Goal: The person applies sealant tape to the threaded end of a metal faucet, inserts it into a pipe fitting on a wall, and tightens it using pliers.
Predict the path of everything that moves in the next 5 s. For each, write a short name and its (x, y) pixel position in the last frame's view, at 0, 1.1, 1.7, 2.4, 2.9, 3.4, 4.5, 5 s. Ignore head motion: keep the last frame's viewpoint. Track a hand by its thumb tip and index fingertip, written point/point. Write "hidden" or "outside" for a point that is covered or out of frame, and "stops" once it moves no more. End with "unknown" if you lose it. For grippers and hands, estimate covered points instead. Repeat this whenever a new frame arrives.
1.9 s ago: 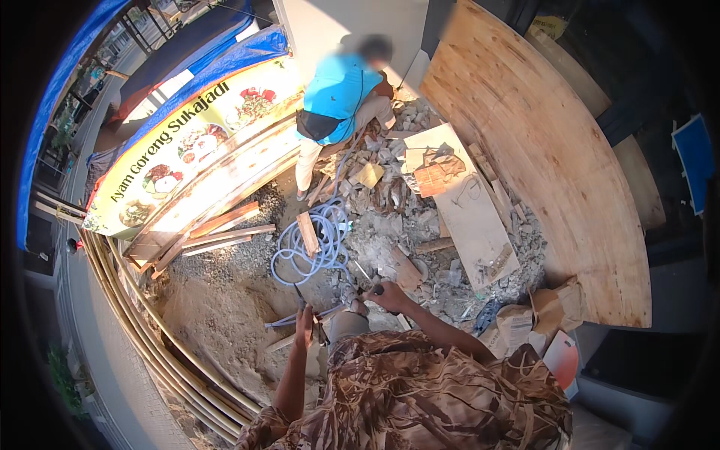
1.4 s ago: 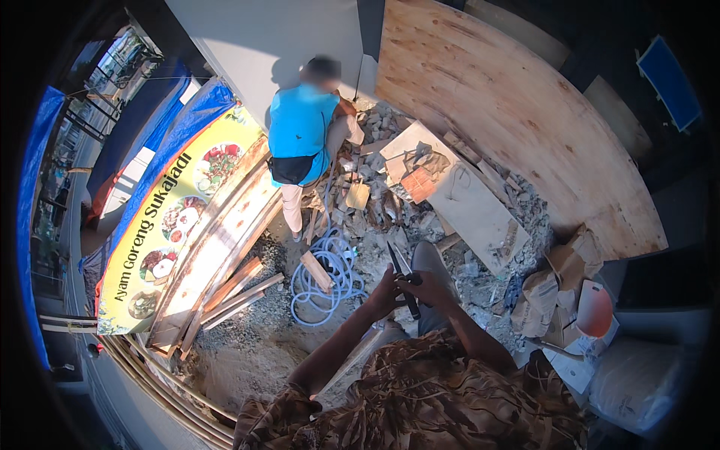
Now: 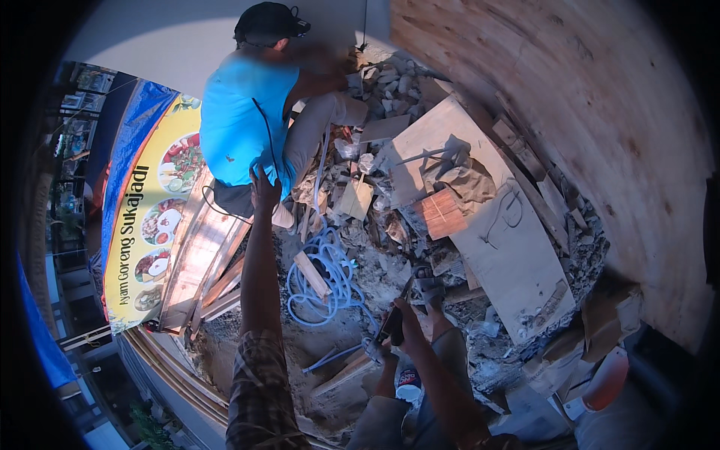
long-nose pliers with black and white grips: (391, 322) (380, 328) (380, 330) (381, 330) (383, 333) (405, 329) (500, 353) (548, 309)
black-handled screwdriver: (401, 308) (389, 315) (389, 317) (390, 318) (392, 322) (415, 316) hidden (556, 304)
left hand: (275, 180)/(257, 163) (263, 178)/(251, 159) (260, 185)/(250, 166) (263, 192)/(254, 172) (313, 247)/(306, 222) (236, 201)/(220, 182) (301, 406)/(294, 395) (224, 167)/(217, 155)
right hand: (398, 301)/(392, 306) (385, 309)/(381, 314) (385, 311)/(381, 316) (386, 312)/(382, 317) (388, 317)/(384, 321) (416, 310)/(406, 311) (491, 342)/(497, 345) (552, 291)/(545, 299)

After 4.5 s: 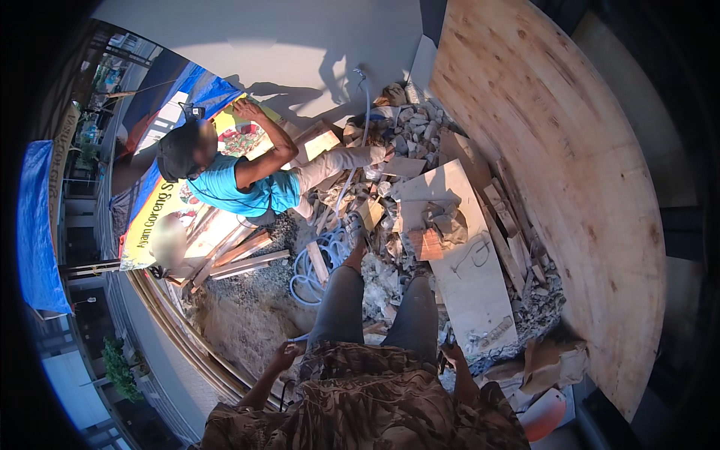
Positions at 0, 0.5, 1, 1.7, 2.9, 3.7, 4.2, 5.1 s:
long-nose pliers with black and white grips: (446, 355) (482, 330) (485, 104) (446, 180) (444, 71) (429, 85) (420, 73) (403, 51)
black-handled screwdriver: hidden (488, 328) (493, 99) (451, 176) (445, 68) (429, 83) hidden hidden
left hand: (300, 352)/(296, 345) (291, 189)/(287, 179) (230, 3)/outside (232, 6)/outside (350, 8)/(354, 4) (300, 22)/(292, 9) (317, 43)/(309, 35) (316, 37)/(308, 29)
right hand: (440, 345)/(445, 349) (487, 318)/(482, 323) (488, 95)/(480, 105) (453, 167)/(442, 179) (440, 66)/(448, 71) (425, 88)/(427, 82) (417, 105)/(414, 100) (403, 58)/(398, 56)

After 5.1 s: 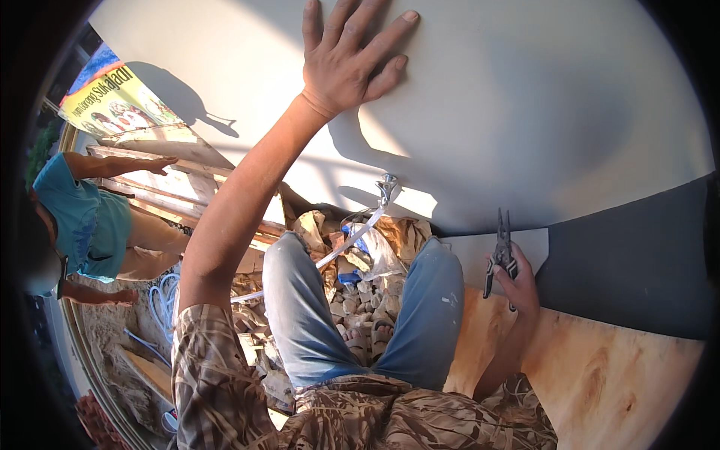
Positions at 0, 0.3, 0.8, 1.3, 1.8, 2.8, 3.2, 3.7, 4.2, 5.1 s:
long-nose pliers with black and white grips: (502, 254) (449, 267) (375, 233) (365, 232) (385, 238) (380, 237) (425, 218) (510, 109) (528, 112) (534, 111)
right hand: (489, 269)/(486, 249) (442, 290)/(434, 273) (370, 255)/(361, 242) (359, 246)/(350, 234) (386, 248)/(374, 246) (378, 244)/(361, 247) (431, 228)/(422, 236) (506, 144)/(475, 124) (532, 148)/(486, 112) (538, 145)/(491, 110)

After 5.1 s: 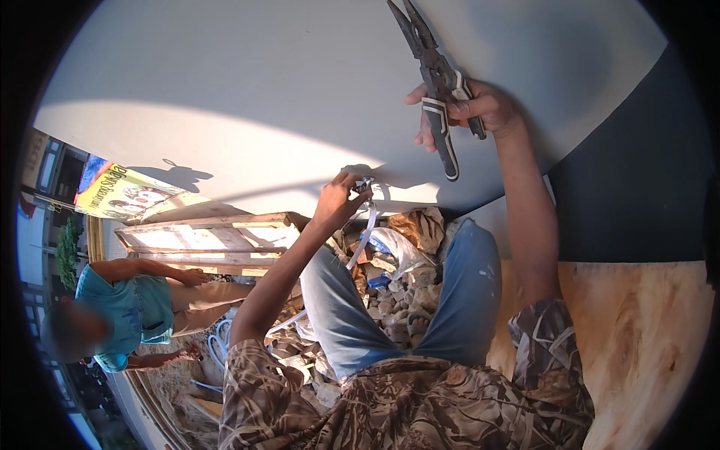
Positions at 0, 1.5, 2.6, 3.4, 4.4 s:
right hand: (453, 114)/(406, 101) (462, 113)/(410, 97) (465, 113)/(413, 97) (460, 112)/(411, 98) (470, 110)/(417, 93)

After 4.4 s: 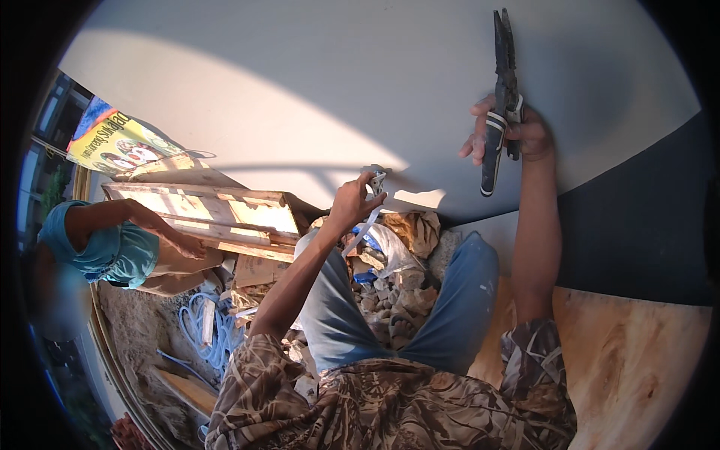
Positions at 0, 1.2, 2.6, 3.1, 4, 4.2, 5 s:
long-nose pliers with black and white grips: (503, 103) (517, 117) (472, 150) (395, 276) (388, 285) stops
small metal faucet handle: (374, 180) (294, 288) (302, 287) (355, 221) (379, 176) stops
left hand: (385, 196)/(375, 176) (293, 288)/(304, 280) (304, 294)/(313, 281) (356, 217)/(359, 223) (384, 177)/(379, 173) (383, 174)/(374, 170) (383, 168)/(371, 170)
right hand: (513, 138)/(467, 109) (524, 128)/(500, 94) (469, 172)/(451, 138) (396, 282)/(385, 276) (381, 292)/(379, 286) (377, 292)/(376, 285) (376, 294)/(376, 281)

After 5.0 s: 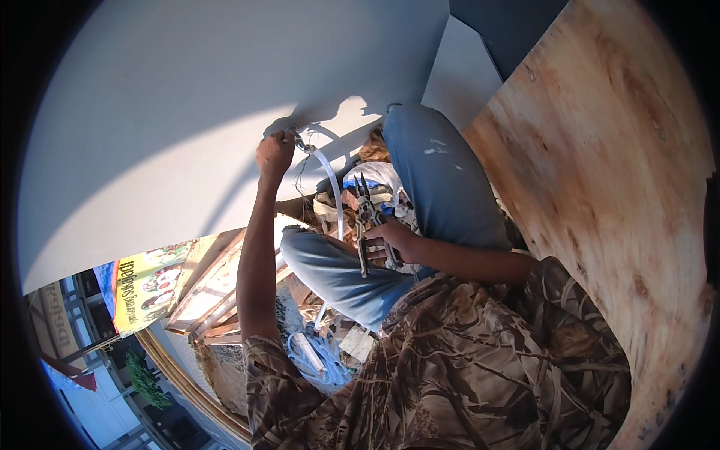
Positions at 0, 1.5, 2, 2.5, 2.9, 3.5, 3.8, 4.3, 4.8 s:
long-nose pliers with black and white grips: (370, 222) (375, 219) (380, 216) (385, 216) (386, 214) (417, 175) (438, 179) (440, 179) hidden
small metal faucet handle: (290, 135) (285, 149) (281, 148) (283, 144) (280, 147) (268, 207) (275, 197) (289, 182) (289, 182)
left hand: (285, 130)/(283, 140) (280, 151)/(287, 148) (275, 146)/(282, 143) (292, 144)/(288, 141) (284, 144)/(283, 145) (263, 206)/(266, 200) (269, 194)/(279, 194) (282, 183)/(293, 178) (286, 177)/(295, 177)
right hand: (368, 235)/(363, 223) (372, 233)/(370, 224) (375, 230)/(373, 225) (381, 228)/(378, 222) (384, 228)/(380, 224) (395, 183)/(406, 165) (426, 204)/(430, 177) (444, 212)/(439, 185) (370, 153)/(375, 148)

